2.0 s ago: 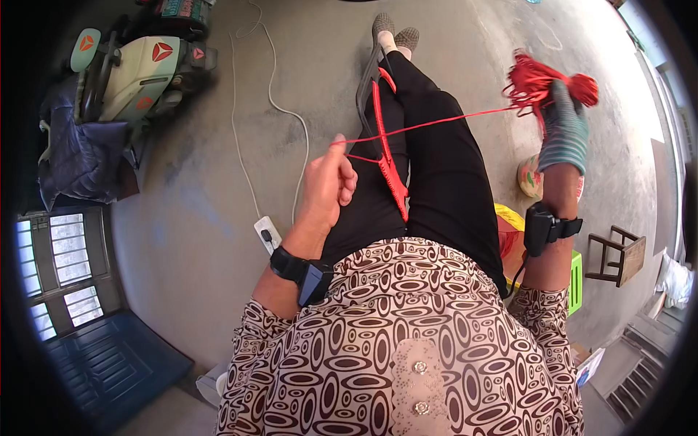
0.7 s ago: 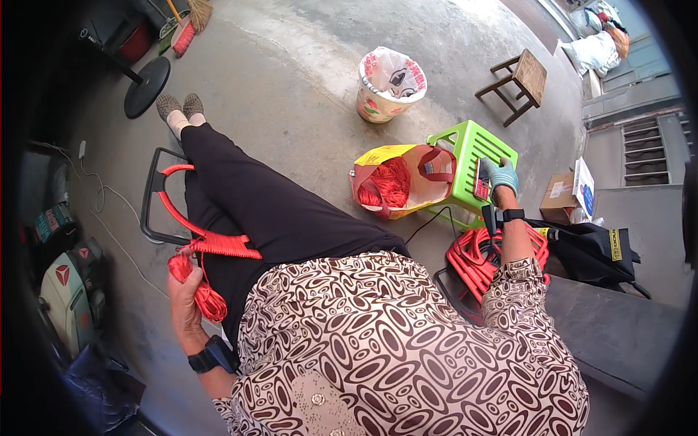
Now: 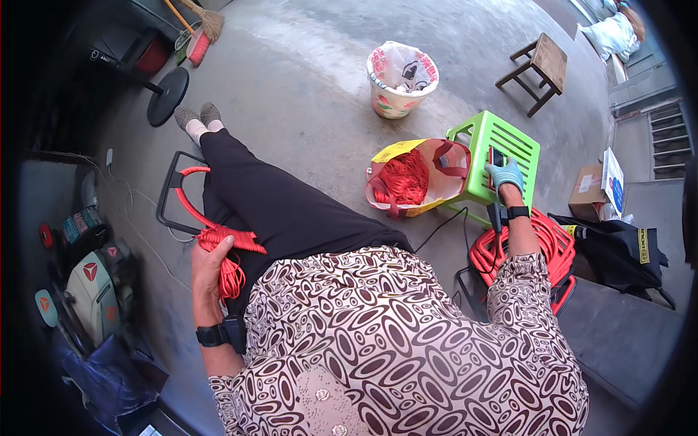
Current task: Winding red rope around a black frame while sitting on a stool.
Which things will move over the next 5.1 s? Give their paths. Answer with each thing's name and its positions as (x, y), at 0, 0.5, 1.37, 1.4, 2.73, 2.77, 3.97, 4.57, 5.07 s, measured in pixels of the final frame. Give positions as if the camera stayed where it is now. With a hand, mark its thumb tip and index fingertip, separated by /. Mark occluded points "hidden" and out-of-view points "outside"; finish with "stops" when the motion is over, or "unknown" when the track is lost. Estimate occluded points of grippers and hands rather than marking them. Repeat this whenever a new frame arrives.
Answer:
red rope bundle: (226, 267) (234, 270) (191, 295) (189, 299) (250, 281) (242, 286) (129, 330) (121, 306) (125, 321)
black frame with red ring: (201, 209) (208, 210) (163, 246) (160, 250) (235, 208) (226, 215) (121, 297) (118, 276) (118, 288)
green plastic stool: (494, 163) (494, 163) (488, 172) (490, 170) (510, 100) (503, 95) (153, 176) (167, 189) (197, 187)
red-edged mobile phone: (496, 167) (422, 164) (412, 159) (412, 159) (412, 159) (412, 159) hidden hidden hidden
left hand: (230, 237)/(226, 233) (238, 240)/(236, 231) (185, 273)/(186, 260) (187, 274)/(187, 260) (242, 248)/(241, 236) (233, 252)/(233, 239) (124, 321)/(124, 313) (119, 298)/(118, 292) (120, 313)/(120, 305)
right hand: (487, 166)/(507, 157) (418, 171)/(430, 157) (498, 196)/(490, 191) (501, 195)/(494, 190) (572, 121)/(567, 111) (567, 115)/(564, 106) (99, 214)/(103, 201) (119, 184)/(125, 178) (157, 198)/(166, 180)

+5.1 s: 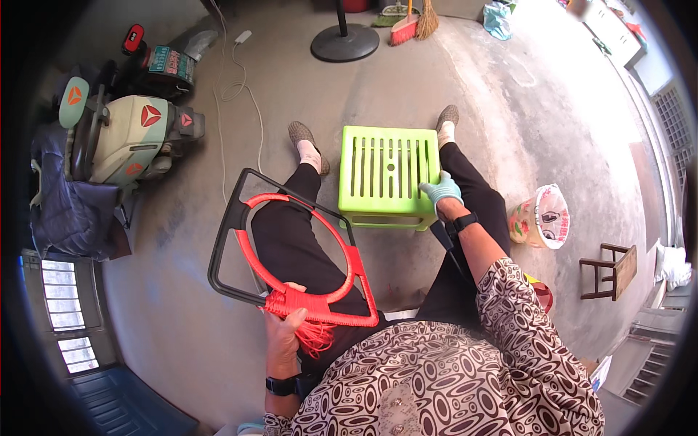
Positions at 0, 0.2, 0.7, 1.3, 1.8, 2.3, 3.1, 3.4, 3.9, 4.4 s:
red rope bundle: (308, 330) (318, 407) outside outside outside outside outside outside outside (406, 428)
black frame with red ring: (294, 250) (296, 320) (295, 412) (324, 434) outside outside outside outside (400, 398) (411, 385)
green plastic stool: (389, 173) (388, 189) (387, 210) stops
left hand: (304, 311)/(294, 288) (311, 393)/(301, 369) outside outside outside outside outside outside outside/(410, 431) (424, 430)/(415, 417)
right hand: (423, 186)/(440, 176) (423, 256)/(438, 229) (399, 413)/(396, 392) (441, 434)/(444, 422) outside/(455, 433) outside (544, 435)/(542, 428) outside/(496, 427) (450, 414)/(453, 404) (446, 434)/(448, 427)

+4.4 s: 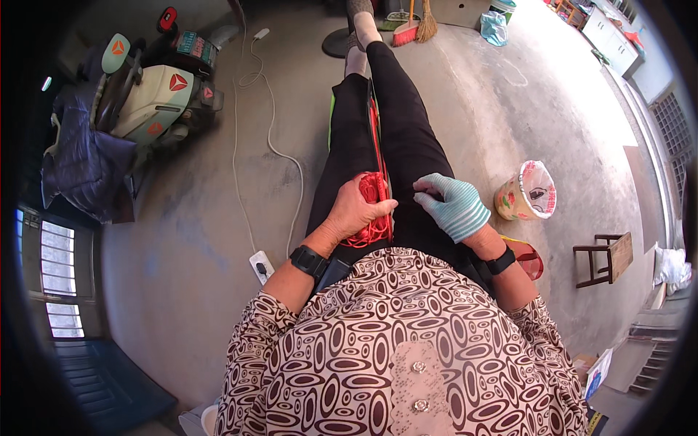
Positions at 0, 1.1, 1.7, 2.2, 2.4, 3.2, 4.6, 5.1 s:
red rope bundle: (373, 209) (281, 354) (266, 263) (328, 198) (334, 194) (258, 168) (366, 144) (536, 222)
black frame with red ring: (377, 163) (352, 164) stops
left hand: (394, 206)/(382, 190) (293, 393)/(293, 349) (252, 245)/(268, 234) (346, 194)/(339, 193) (353, 187)/(344, 186) (253, 166)/(245, 148) (313, 170)/(311, 161) (304, 175)/(321, 189)
right hand: (419, 196)/(420, 186) (389, 251)/(375, 207) (386, 231)/(380, 239) (399, 218)/(382, 238) (404, 229)/(387, 251) (430, 105)/(412, 117) (380, 126)/(368, 125) (564, 202)/(530, 204)

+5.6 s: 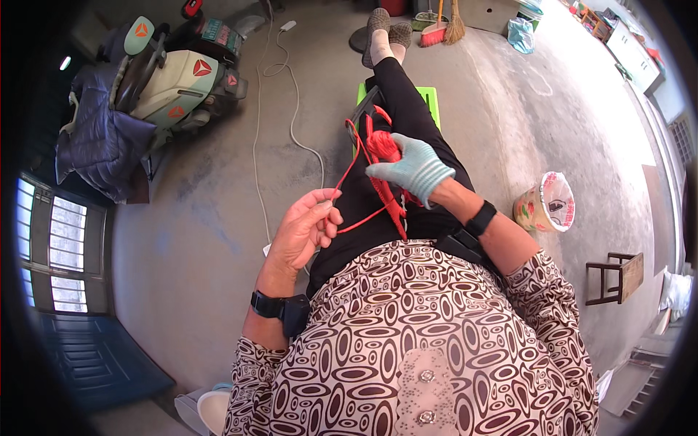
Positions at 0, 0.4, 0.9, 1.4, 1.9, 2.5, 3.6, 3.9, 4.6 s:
red rope bundle: (388, 155) (390, 174) (388, 174) (404, 169) (386, 162) (377, 176) (385, 141) (349, 152) (229, 208)
left hand: (327, 202)/(337, 194) (312, 216)/(322, 211) (317, 208)/(313, 196) (365, 164)/(363, 165) (360, 191)/(364, 198) (328, 211)/(339, 211) (340, 154)/(347, 146) (329, 147)/(335, 140) (196, 186)/(212, 198)
right hand: (374, 166)/(380, 147) (372, 183)/(375, 174) (372, 183)/(376, 172) (386, 163)/(382, 154) (374, 174)/(370, 142) (368, 192)/(370, 167) (375, 136)/(386, 123) (367, 138)/(370, 117) (370, 211)/(370, 208)

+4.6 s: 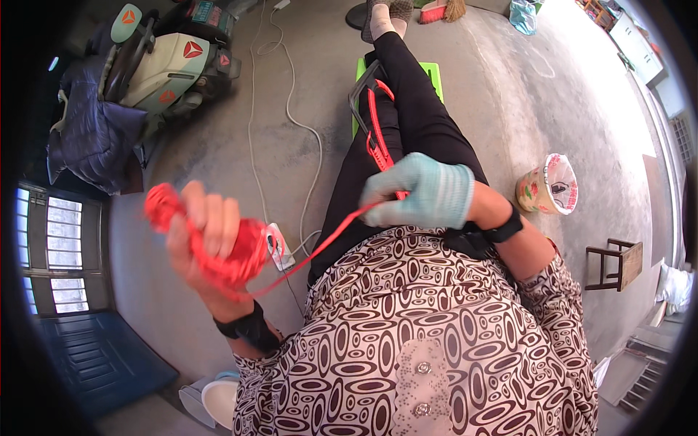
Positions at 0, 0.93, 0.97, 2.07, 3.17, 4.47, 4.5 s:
red rope bundle: (213, 237) (291, 120) (295, 120) (497, 171) (390, 120) (258, 223) (256, 228)
left hand: (172, 217)/(193, 226) (324, 130)/(317, 113) (324, 127)/(316, 109) (302, 161)/(327, 175) (340, 138)/(346, 121) (215, 194)/(260, 192) (214, 204)/(259, 199)
right hand: (374, 220)/(374, 216) (485, 125)/(477, 117) (473, 120)/(469, 110) (511, 154)/(476, 143) (369, 111)/(390, 95) (352, 156)/(347, 92) (349, 165)/(333, 94)

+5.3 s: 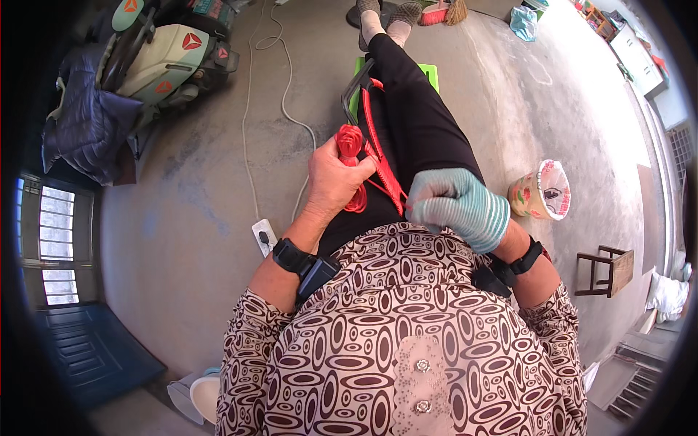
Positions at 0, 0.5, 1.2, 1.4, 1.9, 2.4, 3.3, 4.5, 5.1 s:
red rope bundle: (350, 161) (334, 156) (487, 147) (509, 187) (409, 168) (428, 168) (436, 157) (325, 214) (306, 190)
left hand: (373, 158)/(357, 153) (322, 160)/(333, 139) (362, 169)/(388, 169) (321, 135)/(356, 144) (351, 215)/(364, 218) (334, 232)/(344, 246) (312, 213)/(337, 213) (338, 204)/(339, 196) (320, 193)/(312, 184)
right hand: (413, 215)/(409, 218) (424, 122)/(417, 112) (537, 137)/(489, 99) (538, 144)/(501, 133) (391, 167)/(395, 148) (416, 130)/(408, 146) (432, 138)/(423, 133) (407, 147)/(407, 121) (404, 207)/(404, 206)

